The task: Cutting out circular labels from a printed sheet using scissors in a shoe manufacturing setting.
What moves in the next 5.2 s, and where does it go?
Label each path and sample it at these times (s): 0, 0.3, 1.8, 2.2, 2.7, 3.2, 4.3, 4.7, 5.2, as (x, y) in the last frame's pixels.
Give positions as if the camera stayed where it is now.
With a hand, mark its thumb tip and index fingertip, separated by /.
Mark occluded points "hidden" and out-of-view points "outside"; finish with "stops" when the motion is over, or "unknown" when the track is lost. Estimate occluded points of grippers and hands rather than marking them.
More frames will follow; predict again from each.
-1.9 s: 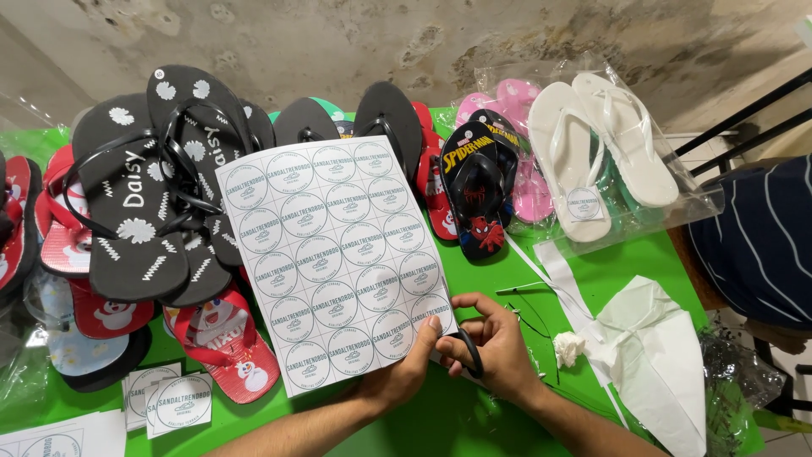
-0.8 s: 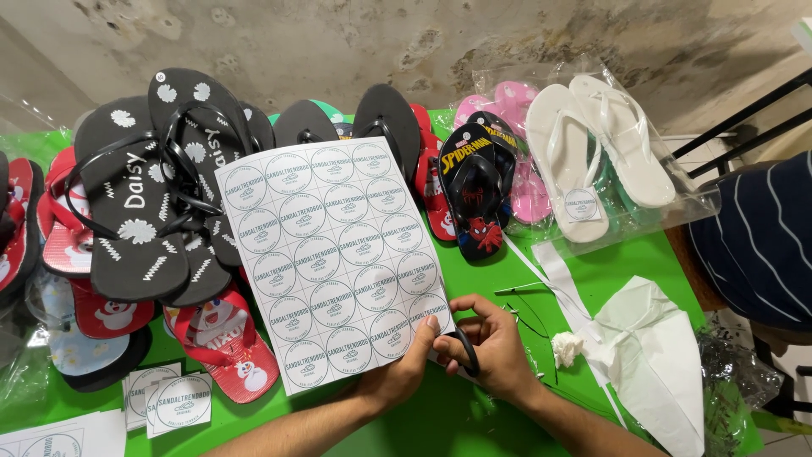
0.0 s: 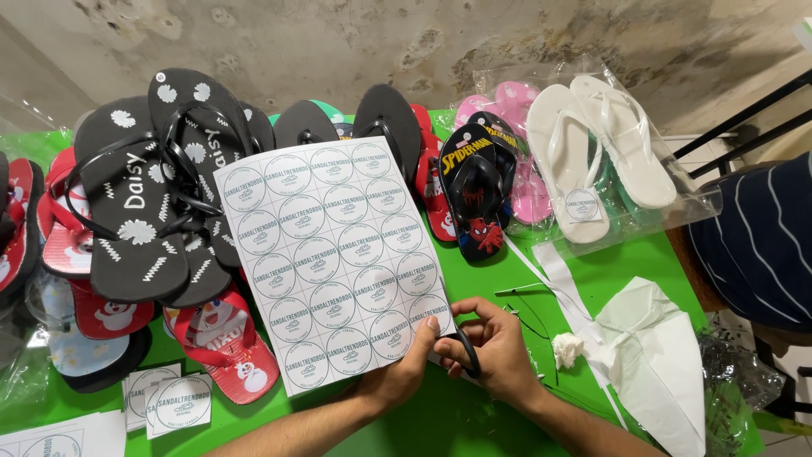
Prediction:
white sheet of printed circular labels: (336, 264) (336, 264) (333, 269) (340, 268) (351, 262) (387, 324) (309, 371) (321, 418) (352, 415)
black-handled scissors: (463, 345) (464, 345) (463, 346) (471, 342) (489, 318) (527, 349) (472, 335) (500, 330) (482, 328)
left hand: (431, 318)/(436, 303) (433, 319)/(436, 301) (431, 326)/(441, 335) (436, 336)/(445, 332) (450, 348)/(445, 354) (438, 334)/(440, 333) (333, 302)/(380, 302) (279, 314)/(368, 319) (276, 350)/(293, 354)
right hand: (437, 348)/(447, 320) (438, 348)/(449, 322) (436, 350)/(448, 327) (443, 347)/(453, 321) (466, 330)/(464, 310) (519, 381)/(502, 350) (443, 354)/(452, 319) (468, 353)/(477, 323) (463, 356)/(464, 325)

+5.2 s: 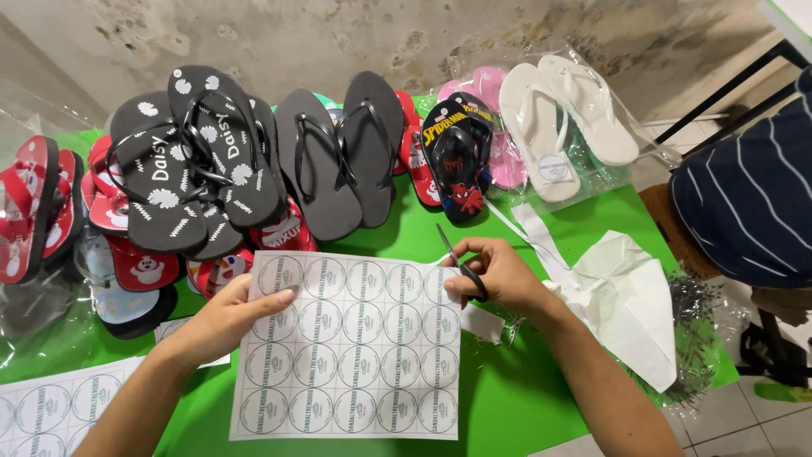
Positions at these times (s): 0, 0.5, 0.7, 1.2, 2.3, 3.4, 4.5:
white sheet of printed circular labels: (351, 343) (345, 358) (341, 358) (340, 362) (345, 365) (351, 365) (355, 360)
black-handled scissors: (462, 267) (475, 310) (477, 311) (487, 314) (487, 322) (468, 317) (467, 309)
left hand: (284, 288)/(299, 295) (294, 298)/(309, 306) (294, 300)/(305, 307) (291, 304)/(307, 307) (295, 310)/(317, 308) (309, 309)/(324, 310) (310, 311)/(324, 316)
right hand: (445, 290)/(446, 267) (479, 342)/(460, 318) (482, 344)/(465, 323) (489, 347)/(473, 327) (488, 357)/(474, 332) (470, 348)/(457, 326) (471, 337)/(458, 317)

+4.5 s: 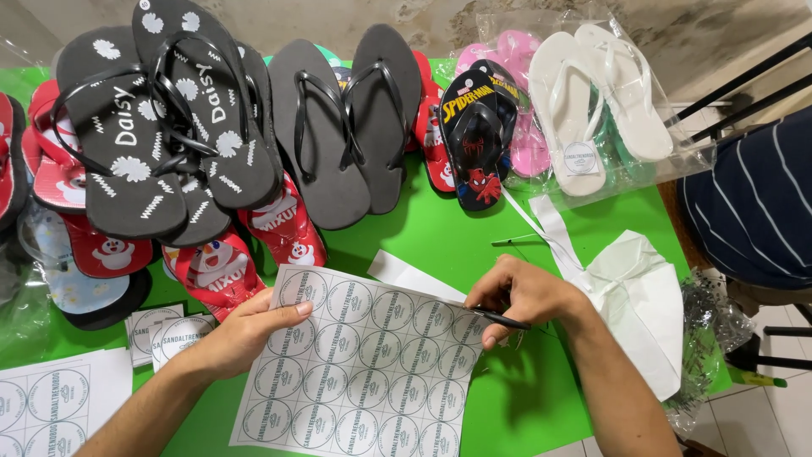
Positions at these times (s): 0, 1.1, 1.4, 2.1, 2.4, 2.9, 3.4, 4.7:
white sheet of printed circular labels: (358, 363) (373, 370) stops
left hand: (309, 308)/(323, 312) (321, 313)/(289, 328) (320, 310)/(316, 327) (322, 312)/(293, 327) (323, 313)/(336, 324) (325, 313)/(337, 327) (323, 312)/(327, 328) (322, 311)/(328, 327)
right hand: (489, 348)/(472, 321) (484, 337)/(474, 316) (482, 338)/(472, 317) (481, 343)/(473, 319) (479, 348)/(472, 324) (473, 354)/(465, 327) (475, 350)/(468, 325) (474, 341)/(467, 319)

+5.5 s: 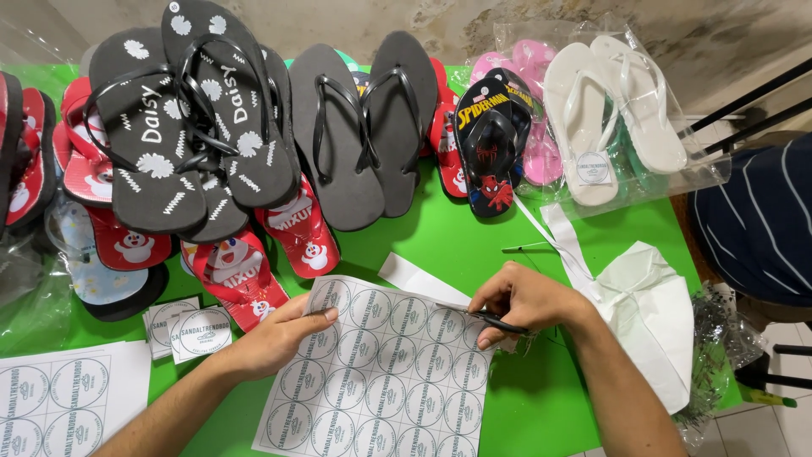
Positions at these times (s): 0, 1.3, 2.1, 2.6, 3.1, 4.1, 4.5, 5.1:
black-handled scissors: (486, 319) (479, 326) (480, 324) (480, 323) (479, 326) stops
left hand: (334, 312)/(320, 327) (336, 317)/(339, 332) (337, 314)/(343, 328) (336, 314)/(334, 331) (335, 315)/(340, 330) (335, 317)/(319, 333) (334, 317)/(322, 332) (333, 318)/(332, 332)
right hand: (482, 347)/(475, 323) (475, 356)/(471, 334) (475, 353)/(470, 332) (475, 354)/(470, 334) (476, 359)/(471, 335) (474, 367)/(468, 341) (469, 367)/(467, 341) (469, 363)/(465, 339)

